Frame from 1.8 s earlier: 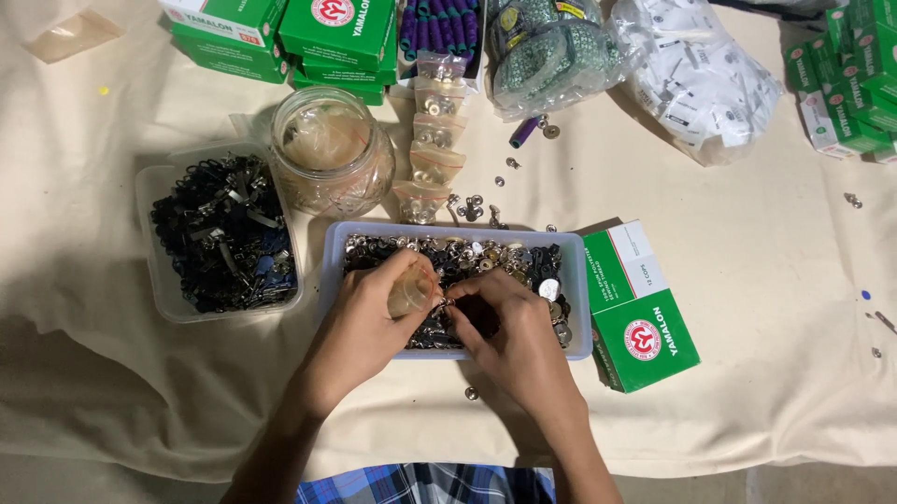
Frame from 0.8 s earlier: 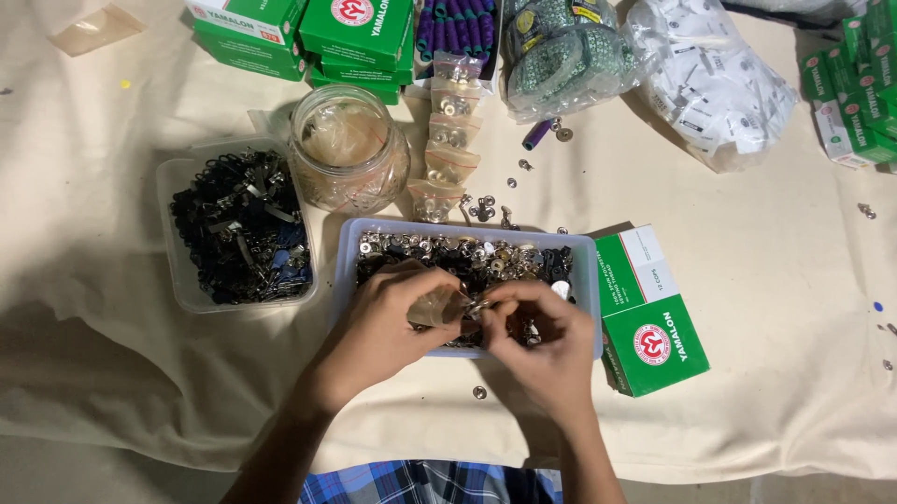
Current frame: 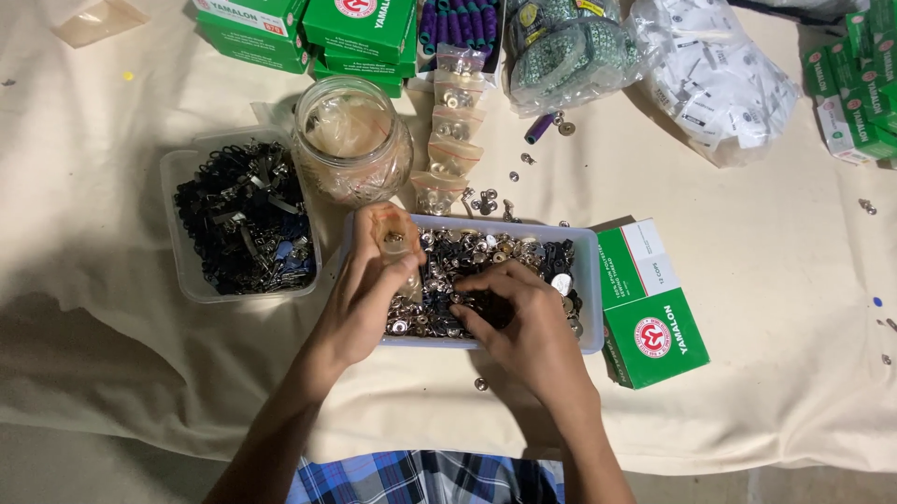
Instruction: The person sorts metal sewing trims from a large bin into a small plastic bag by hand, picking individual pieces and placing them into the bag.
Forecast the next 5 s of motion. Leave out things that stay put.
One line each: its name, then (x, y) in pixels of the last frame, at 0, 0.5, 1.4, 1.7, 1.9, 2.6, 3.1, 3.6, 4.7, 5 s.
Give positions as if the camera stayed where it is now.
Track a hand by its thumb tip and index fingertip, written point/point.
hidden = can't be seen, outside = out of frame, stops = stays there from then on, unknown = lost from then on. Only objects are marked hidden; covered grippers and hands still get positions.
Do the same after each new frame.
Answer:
small clear plastic zip bag: (401, 255) (447, 217) (447, 205) (446, 206) (447, 207) (446, 224) (444, 233) (462, 253) (440, 204) (440, 210)
small metal snap button: (457, 297) (540, 232) hidden hidden hidden hidden hidden hidden hidden hidden
left hand: (407, 254)/(404, 221) (485, 229)/(496, 228) (438, 209)/(461, 185) (462, 222)/(470, 176) (461, 224)/(472, 171) (454, 208)/(471, 180) (424, 215)/(470, 197) (457, 270)/(499, 191) (456, 212)/(473, 196) (461, 217)/(474, 202)
right hand: (460, 311)/(456, 285) (544, 242)/(546, 229) (447, 281)/(448, 268) (457, 286)/(458, 278) (494, 250)/(490, 246) (537, 237)/(528, 234) (523, 239)/(510, 227) (468, 263)/(466, 256) (503, 294)/(496, 284) (518, 299)/(516, 286)

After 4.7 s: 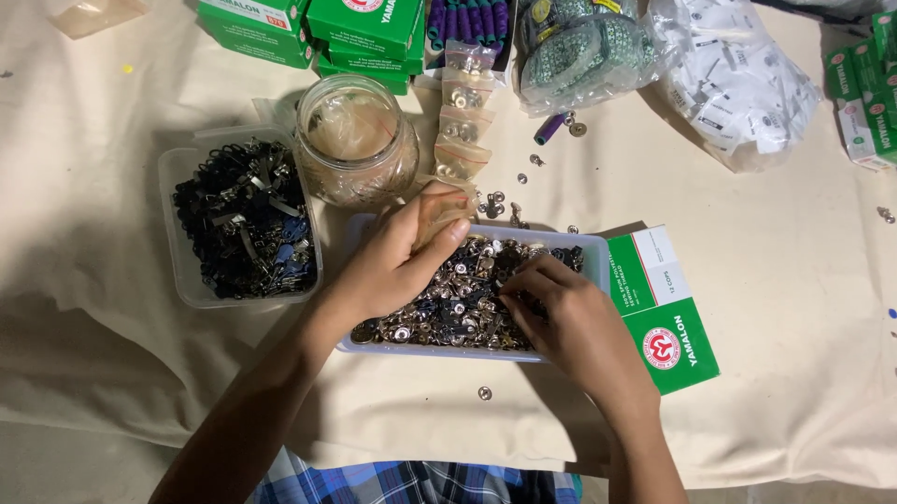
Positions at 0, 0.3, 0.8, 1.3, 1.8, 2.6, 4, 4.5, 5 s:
small clear plastic zip bag: (446, 213) (446, 219) (452, 228) (457, 260) (456, 263) (462, 276) (434, 216) (424, 204) (448, 231)
left hand: (463, 221)/(480, 204) (468, 228)/(482, 212) (479, 240)/(486, 217) (483, 280)/(494, 256) (476, 279)/(484, 257) (489, 308)/(482, 263) (470, 240)/(445, 196) (458, 222)/(445, 191) (471, 261)/(471, 211)
right hand: (509, 305)/(502, 294) (524, 311)/(522, 298) (518, 320)/(508, 311) (509, 273)/(503, 263) (490, 269)/(486, 257) (502, 277)/(492, 263) (500, 280)/(491, 270) (444, 296)/(433, 282) (492, 270)/(492, 257)

